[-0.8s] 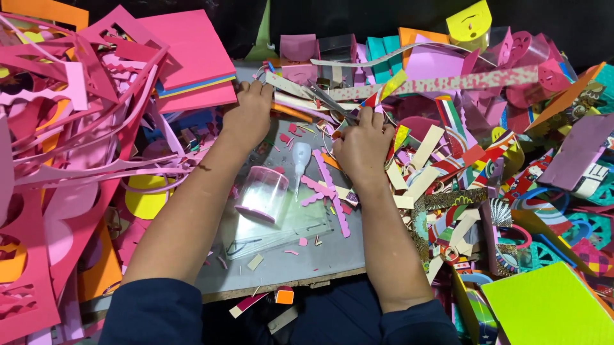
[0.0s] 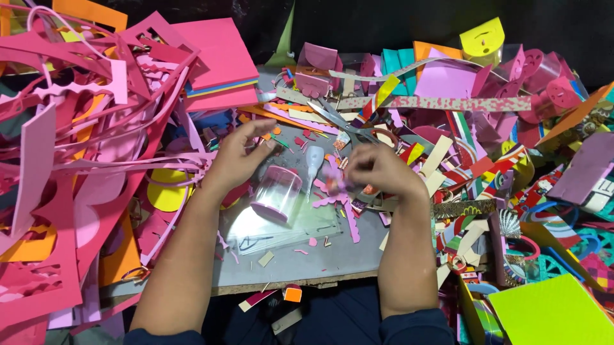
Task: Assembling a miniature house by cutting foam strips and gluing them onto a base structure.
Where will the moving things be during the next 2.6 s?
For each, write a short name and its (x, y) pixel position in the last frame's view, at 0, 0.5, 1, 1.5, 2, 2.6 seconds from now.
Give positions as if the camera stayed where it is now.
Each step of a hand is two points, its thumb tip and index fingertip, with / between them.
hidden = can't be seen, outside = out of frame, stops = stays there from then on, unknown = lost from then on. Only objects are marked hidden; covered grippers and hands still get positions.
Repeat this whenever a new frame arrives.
clear plastic cylinder with pink foam base: (277, 193) (277, 193) (273, 159) stops
tangle of cream and red patterned strips: (428, 171) (428, 171) (428, 171) (395, 193) (390, 187) (384, 192)
left hand: (273, 143)/(277, 120) (266, 224)/(282, 159) (269, 192)/(264, 144) stops
right hand: (348, 175)/(346, 175) (351, 185)/(340, 179) (347, 197)/(345, 193) (409, 152)/(407, 144) (408, 169)/(413, 162) (399, 153)/(419, 161)

